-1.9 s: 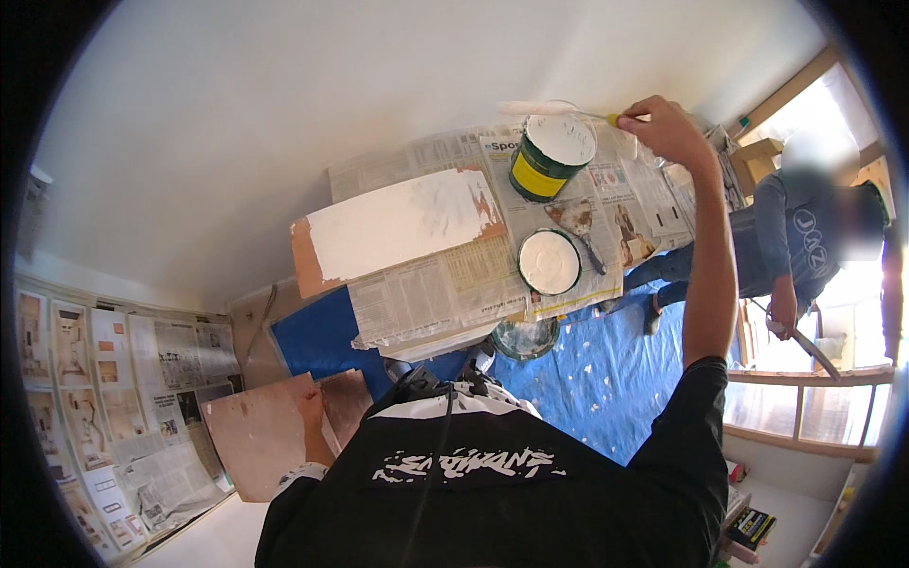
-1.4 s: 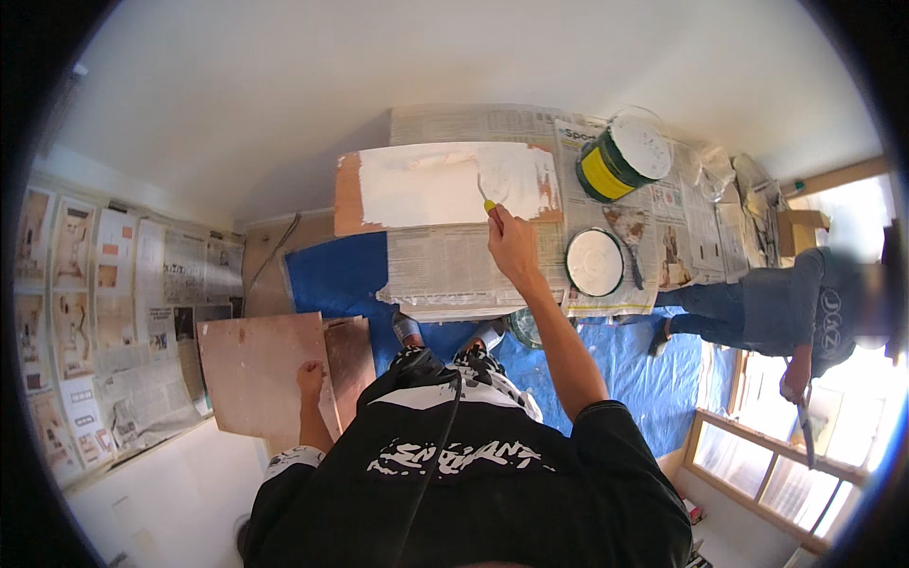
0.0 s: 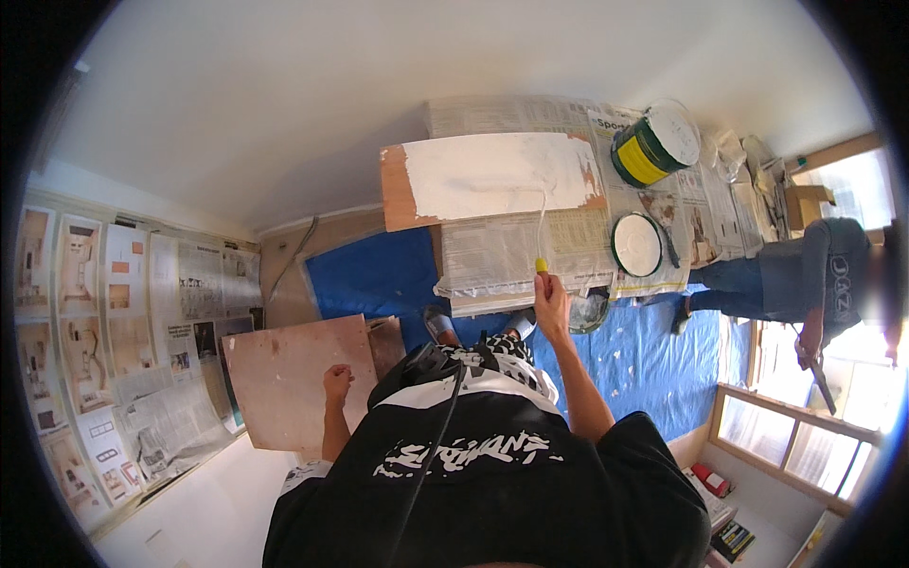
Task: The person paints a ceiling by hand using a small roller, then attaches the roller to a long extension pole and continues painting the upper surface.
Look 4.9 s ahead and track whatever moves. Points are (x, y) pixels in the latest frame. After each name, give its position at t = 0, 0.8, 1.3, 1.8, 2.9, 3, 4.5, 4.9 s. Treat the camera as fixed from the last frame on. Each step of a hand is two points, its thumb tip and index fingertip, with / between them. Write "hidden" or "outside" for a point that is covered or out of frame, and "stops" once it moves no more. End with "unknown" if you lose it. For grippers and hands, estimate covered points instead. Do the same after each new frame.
small paint roller with red and yellow handle: (541, 248) (533, 232) (526, 216) (533, 226) (537, 245) (540, 246) (688, 161) (706, 158)
left hand: (347, 369)/(349, 367) (352, 385)/(353, 383) (356, 387)/(356, 384) (362, 393)/(363, 391) (365, 385)/(366, 382) (366, 386)/(367, 383) (406, 375)/(407, 373) (406, 368)/(406, 364)
right hand: (538, 276)/(541, 284) (533, 257)/(537, 265) (524, 241)/(529, 252) (532, 250)/(536, 259) (536, 267)/(543, 279) (539, 272)/(545, 284) (697, 176)/(692, 173) (714, 163)/(711, 160)

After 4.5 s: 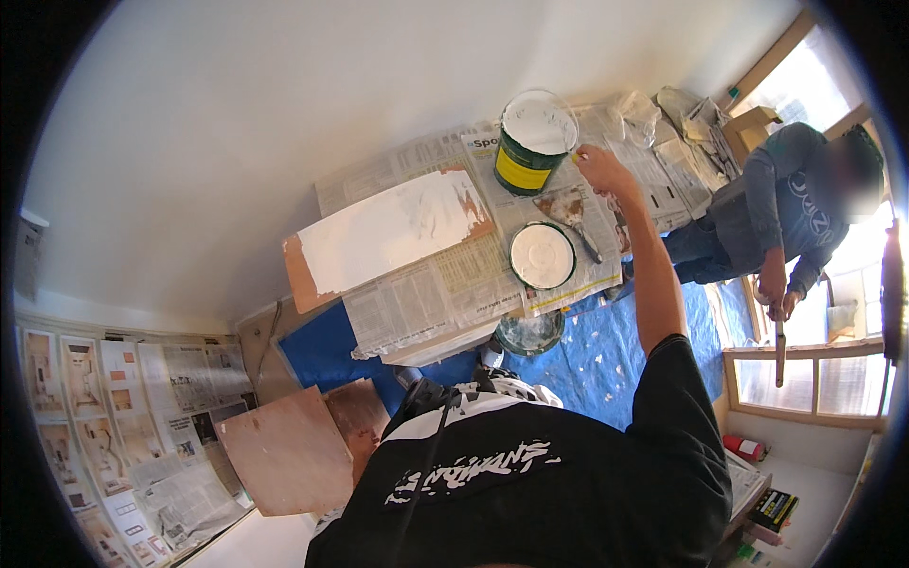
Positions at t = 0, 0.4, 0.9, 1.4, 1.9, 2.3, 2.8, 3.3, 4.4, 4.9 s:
small paint roller with red and yellow handle: (568, 149) (583, 137) (599, 136) (531, 185) (434, 280) (421, 252) (423, 257) (429, 269) stops
left hand: (372, 430)/(373, 427) (367, 423)/(368, 420) (363, 416)/(364, 414) (354, 422)/(356, 424) (338, 439)/(340, 438) (330, 432)/(331, 431) (344, 438)/(346, 439) (347, 432)/(349, 433) (368, 346)/(367, 348) (408, 386)/(409, 385)
right hand: (581, 161)/(579, 160) (591, 139)/(592, 138) (624, 143)/(615, 141) (564, 204)/(557, 195) (446, 303)/(448, 286) (435, 277)/(436, 261) (434, 282)/(436, 264) (440, 292)/(442, 274) (460, 320)/(469, 301) (555, 369)/(560, 359)

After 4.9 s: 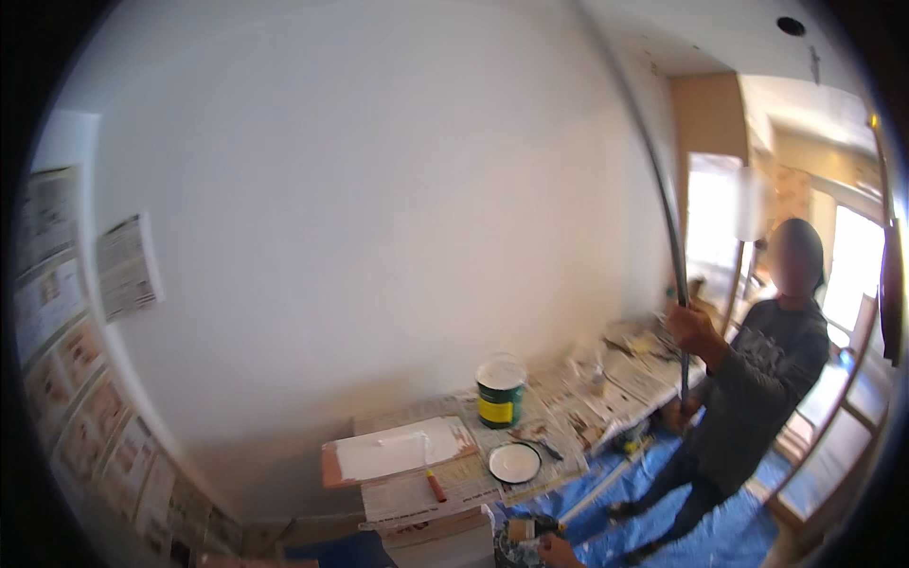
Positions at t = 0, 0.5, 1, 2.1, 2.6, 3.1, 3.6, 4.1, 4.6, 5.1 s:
small paint roller with red and yellow handle: (429, 470) (429, 470) (429, 470) (429, 470) (429, 470) (429, 470) (429, 470) (419, 469) (412, 447) (422, 433)
long metal extension pole with taped wooden tip: (680, 277) (680, 277) (680, 277) (680, 277) (678, 389) (648, 482) (616, 529) (533, 454) (509, 426) (556, 379)
left hand: outside outside outside outside outside (653, 512)/(609, 509) (503, 551)/(509, 526) (432, 493)/(424, 500) (420, 455)/(423, 460) (418, 441)/(428, 443)
right hand: (536, 548)/(541, 541) (595, 515)/(595, 508) (680, 499)/(680, 492) (715, 407)/(716, 398) (664, 416)/(653, 384) (634, 500)/(617, 498) (606, 549)/(603, 549) (564, 503)/(569, 509) (554, 471)/(554, 474) (581, 423)/(569, 435)

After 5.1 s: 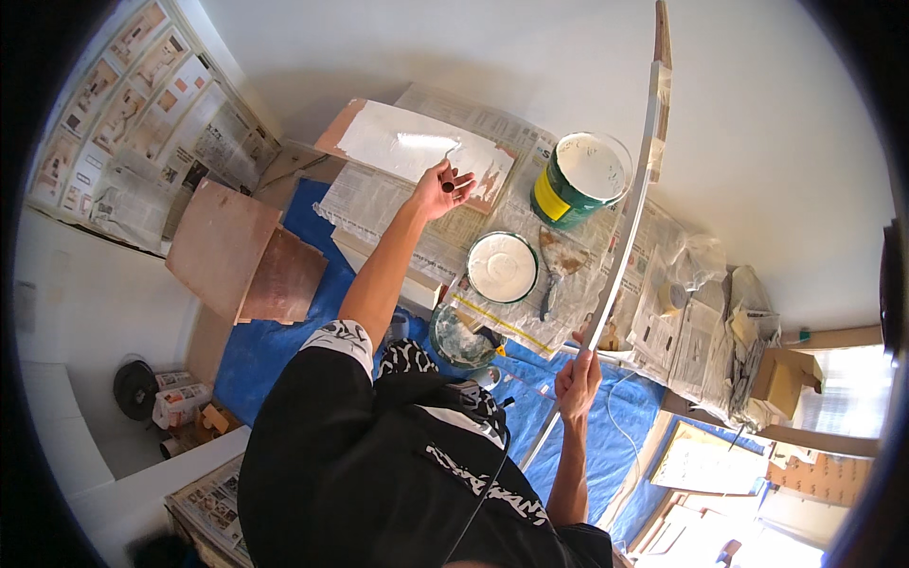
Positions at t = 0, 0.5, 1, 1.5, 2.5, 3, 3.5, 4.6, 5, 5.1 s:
small paint roller with red and yellow handle: (445, 159) (454, 162) (456, 161) (457, 168) hidden hidden hidden (462, 148) (451, 142) (450, 142)
long metal extension pole with taped wooden tip: (599, 315) (553, 286) (566, 410) (559, 454) (595, 445) (613, 446) (596, 439) (559, 430) (545, 425) (542, 423)
left hand: (447, 161)/(454, 173) (454, 162)/(462, 174) (459, 165)/(473, 173) (459, 175)/(477, 180) (417, 160)/(413, 161) (414, 146)/(421, 140) (420, 161)/(423, 153) (472, 165)/(481, 176) (459, 158)/(472, 168) (458, 159)/(470, 170)
right hand: (590, 354)/(572, 340) (545, 358)/(530, 344) (579, 482)/(587, 469) (573, 519)/(582, 505) (585, 481)/(595, 465) (583, 455)/(592, 442) (569, 458)/(576, 447) (576, 515)/(585, 499) (565, 517)/(573, 502) (566, 517)/(574, 502)

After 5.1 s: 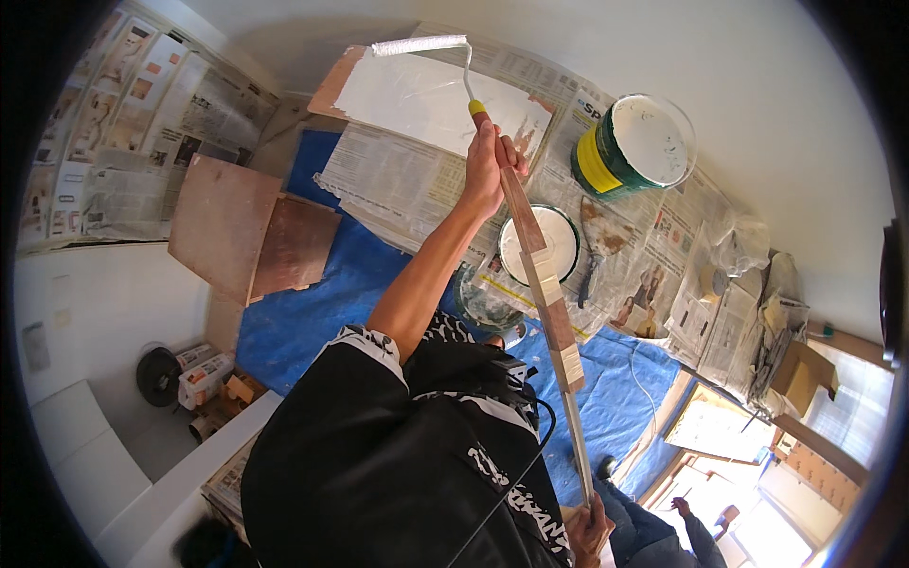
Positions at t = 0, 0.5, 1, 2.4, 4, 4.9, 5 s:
small paint roller with red and yellow handle: (473, 98) (463, 86) (473, 71) (289, 94) hidden hidden hidden
long metal extension pole with taped wooden tip: (575, 433) (555, 440) (553, 425) (577, 441) outside outside outside
left hand: (484, 121)/(500, 133) (487, 115)/(487, 130) (513, 90)/(480, 123) (504, 315)/(500, 276) unknown
right hand: (587, 508)/(595, 493) (560, 447)/(549, 437) (546, 416)/(536, 424) (557, 433)/(560, 410) (573, 509)/(586, 505) (341, 540)/(359, 549) (318, 556)/(339, 567)

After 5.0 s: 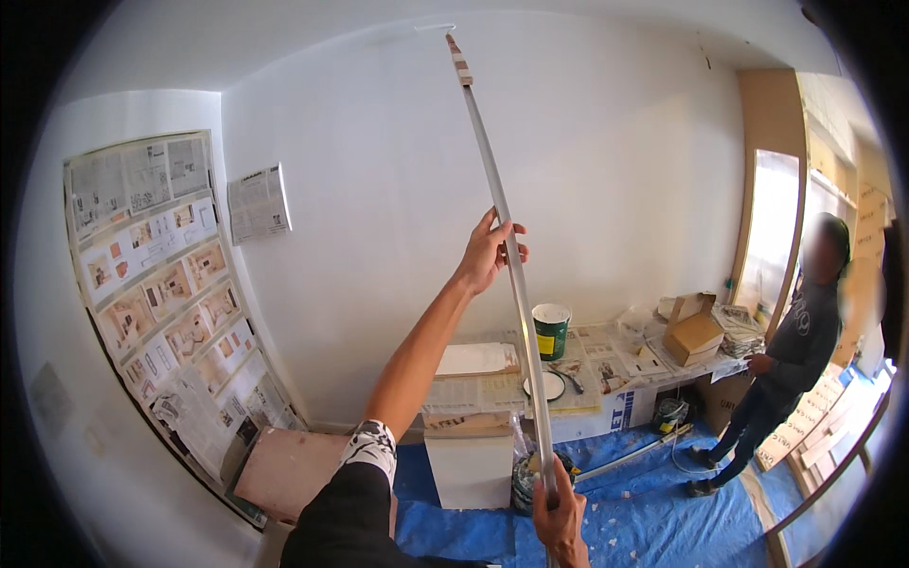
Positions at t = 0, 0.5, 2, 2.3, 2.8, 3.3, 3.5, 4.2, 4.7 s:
small paint roller with red and yellow handle: (449, 35) (391, 35) outside outside (345, 5) (357, 18) (374, 30) (420, 41) (434, 34)
long metal extension pole with taped wooden tip: (523, 312) (482, 281) (461, 347) (450, 412) (435, 400) (457, 288) (457, 267) (503, 253) (519, 243)
left hand: (507, 218)/(512, 212) (469, 186)/(474, 188) (444, 168)/(456, 170) (424, 174)/(442, 180) (416, 151)/(437, 153) (443, 144)/(453, 145) (445, 147)/(453, 146) (489, 163)/(496, 166) (502, 149)/(507, 153)
right hand: (537, 485)/(555, 456) (498, 443)/(518, 415) (474, 556)/(503, 526) outside outside (461, 474)/(490, 438) (461, 436)/(488, 403) (520, 436)/(542, 408) (534, 417)/(554, 390)

